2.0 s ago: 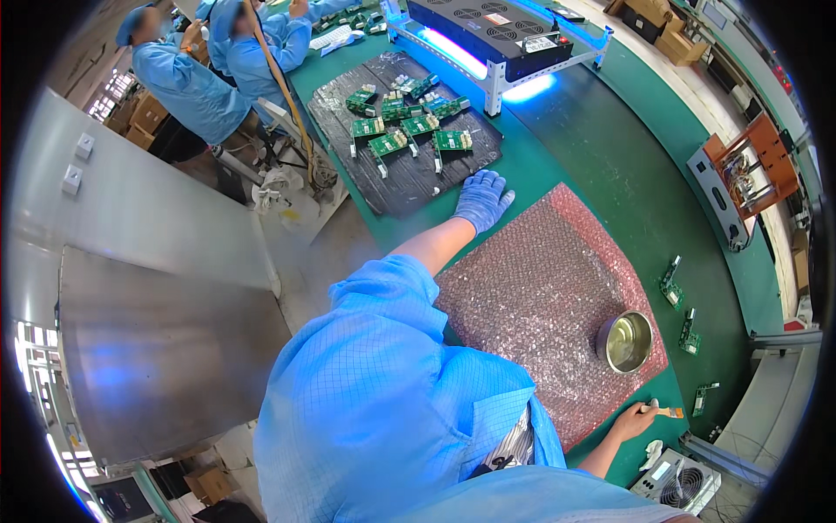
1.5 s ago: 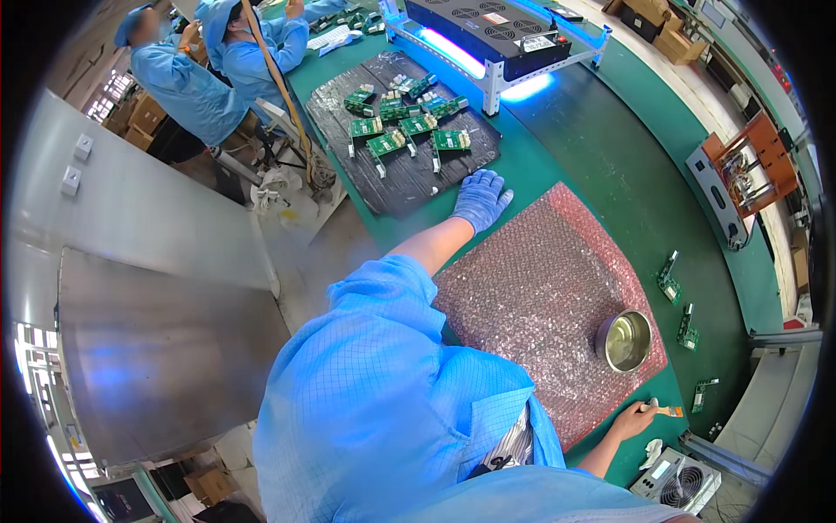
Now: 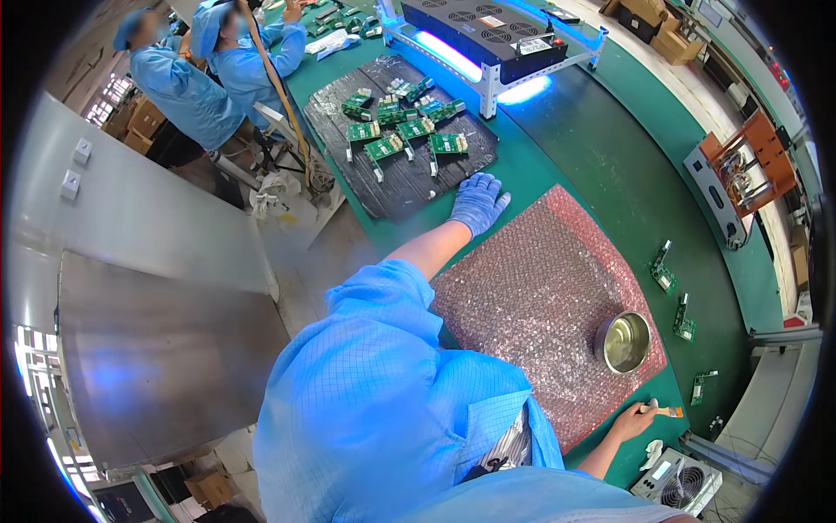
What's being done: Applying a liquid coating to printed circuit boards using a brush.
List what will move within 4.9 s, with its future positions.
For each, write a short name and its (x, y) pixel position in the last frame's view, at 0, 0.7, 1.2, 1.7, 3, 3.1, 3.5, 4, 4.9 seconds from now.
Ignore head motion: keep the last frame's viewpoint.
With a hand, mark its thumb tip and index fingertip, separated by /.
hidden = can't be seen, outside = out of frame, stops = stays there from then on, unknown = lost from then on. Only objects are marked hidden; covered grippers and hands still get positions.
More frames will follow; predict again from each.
wooden brush with orange bristles: (662, 411) (663, 411) (663, 411) hidden (658, 410) (658, 409) (665, 404) (627, 366) (649, 389)
green circuit board with upright strip: (662, 273) (662, 273) (662, 273) (662, 273) (704, 282) (697, 283) (676, 290) (605, 333) (637, 348)

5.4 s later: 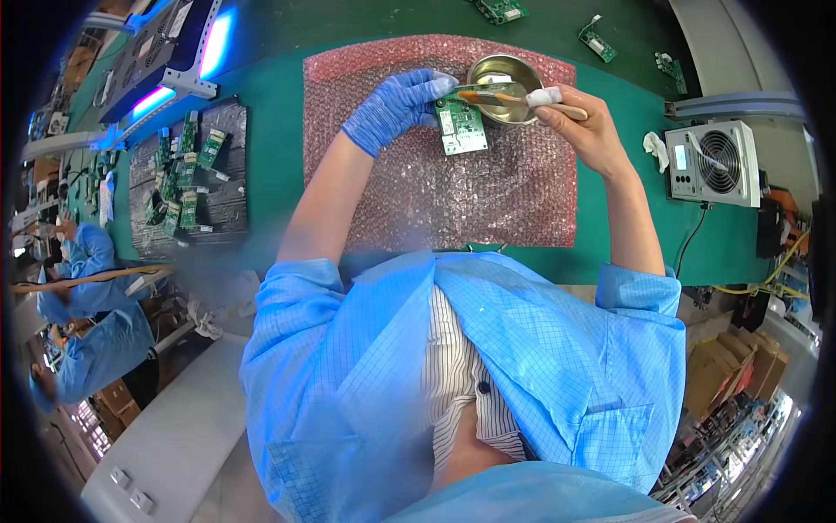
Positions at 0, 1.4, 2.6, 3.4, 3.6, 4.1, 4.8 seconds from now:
wooden brush with orange bristles: (520, 102) (507, 116) (489, 117) (539, 101) (542, 99) (538, 105) (571, 104)
green circuit board with upright strip: (461, 124) (451, 112) (436, 76) (265, 27) stops
green circuit board with upright strip: (502, 9) (502, 9) (502, 9) (502, 9) (460, 13) (389, 18) (453, 97)
left hand: (445, 82)/(454, 83) (439, 83)/(440, 74) (411, 71)/(406, 67) (388, 0)/(376, 6) outside/(424, 3) (365, 15)/(370, 18) (417, 72)/(425, 69)
right hand: (540, 109)/(531, 97) (520, 122)/(513, 112) (498, 117)/(496, 116) (552, 105)/(556, 103) (556, 100)/(557, 100) (549, 100)/(550, 101) (591, 105)/(585, 104)

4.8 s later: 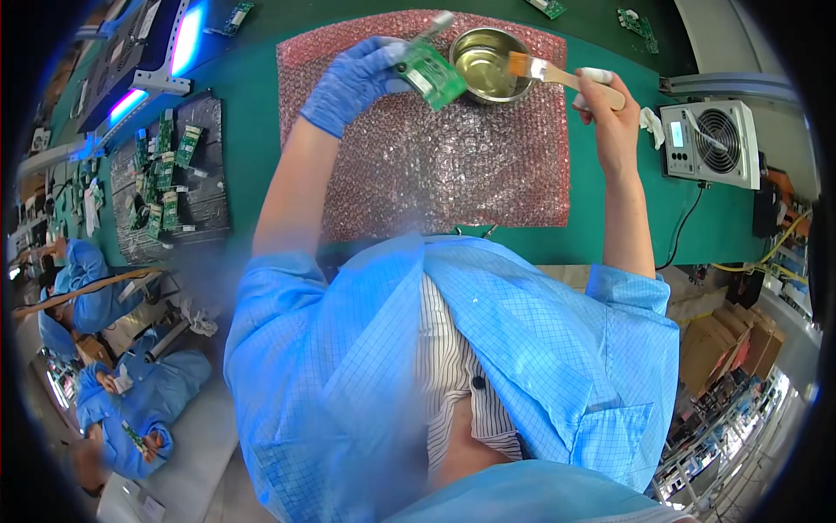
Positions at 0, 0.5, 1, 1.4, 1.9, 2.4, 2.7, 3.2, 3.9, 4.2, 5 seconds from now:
wooden brush with orange bristles: (562, 77) (508, 89) (508, 121) (484, 105) (505, 98) (501, 98) (507, 87) (518, 90) (538, 85) (532, 84) (580, 88)
green circuit board with upright strip: (432, 73) (453, 113) (439, 92) (440, 93) (442, 89) (434, 63) (435, 57) (330, 15) (250, 18) stops
green circuit board with upright strip: (549, 7) (549, 7) (549, 7) (549, 7) (549, 7) (549, 7) (549, 7) (549, 7) (549, 7) (522, 11) (392, 59)
left hand: (394, 49)/(403, 46) (439, 69)/(446, 67) (422, 58)/(426, 56) (427, 60)/(429, 54) (422, 58)/(426, 50) (404, 53)/(401, 45) (405, 50)/(400, 44) (305, 7)/(301, 10) outside outside (348, 48)/(360, 44)
right hand: (584, 78)/(577, 77) (524, 94)/(516, 82) (522, 118)/(518, 113) (493, 109)/(492, 99) (521, 99)/(514, 92) (512, 97)/(509, 93) (519, 89)/(513, 87) (541, 93)/(534, 92) (557, 89)/(552, 89) (548, 81)/(544, 83) (599, 83)/(591, 84)

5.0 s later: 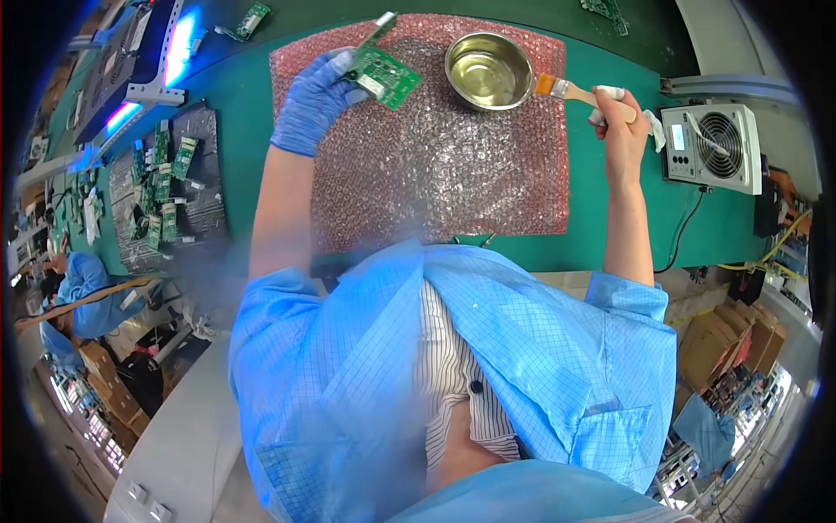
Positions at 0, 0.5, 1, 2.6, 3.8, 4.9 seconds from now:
wooden brush with orange bristles: (581, 95) (510, 100) (502, 131) (492, 128) (483, 109) (557, 101)
green circuit board with upright strip: (384, 76) (444, 128) (433, 112) (425, 92) (417, 60) (250, 8)
left hand: (343, 57)/(355, 52) (428, 78)/(439, 75) (417, 76)/(424, 66) (393, 72)/(399, 57) (377, 62)/(375, 52) outside
right hand: (601, 90)/(592, 91) (533, 107)/(522, 93) (517, 128)/(512, 124) (507, 128)/(502, 118) (499, 104)/(495, 102) (577, 113)/(574, 110)

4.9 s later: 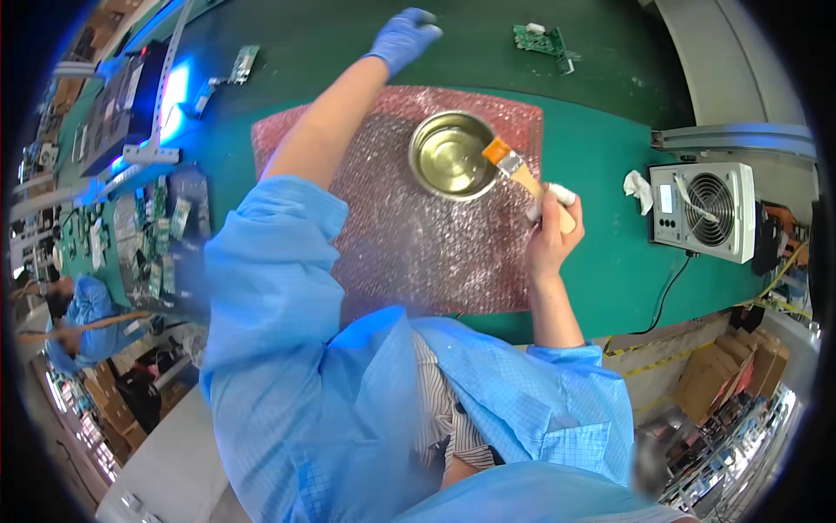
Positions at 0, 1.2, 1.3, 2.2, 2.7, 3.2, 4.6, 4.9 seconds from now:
wooden brush with orange bristles: (526, 180) (504, 168) (497, 170) (535, 174) (456, 201) (463, 233) (461, 201) (445, 214)
green circuit board with upright strip: (541, 42) (307, 73) (306, 118) (383, 195) (408, 225) (396, 203) (381, 175) (376, 164)
left hand: (431, 30)/(426, 18) (284, 78)/(294, 80) (285, 120)/(295, 120) (345, 165)/(356, 155) (389, 183)/(399, 165) (377, 174)/(377, 159) (350, 168)/(347, 155) (343, 161)/(340, 150)
right hand: (547, 194)/(545, 188) (520, 161)/(517, 163) (513, 163)/(510, 165) (559, 175)/(551, 165) (471, 208)/(465, 189) (476, 232)/(474, 220) (477, 203)/(474, 193) (459, 209)/(455, 201)

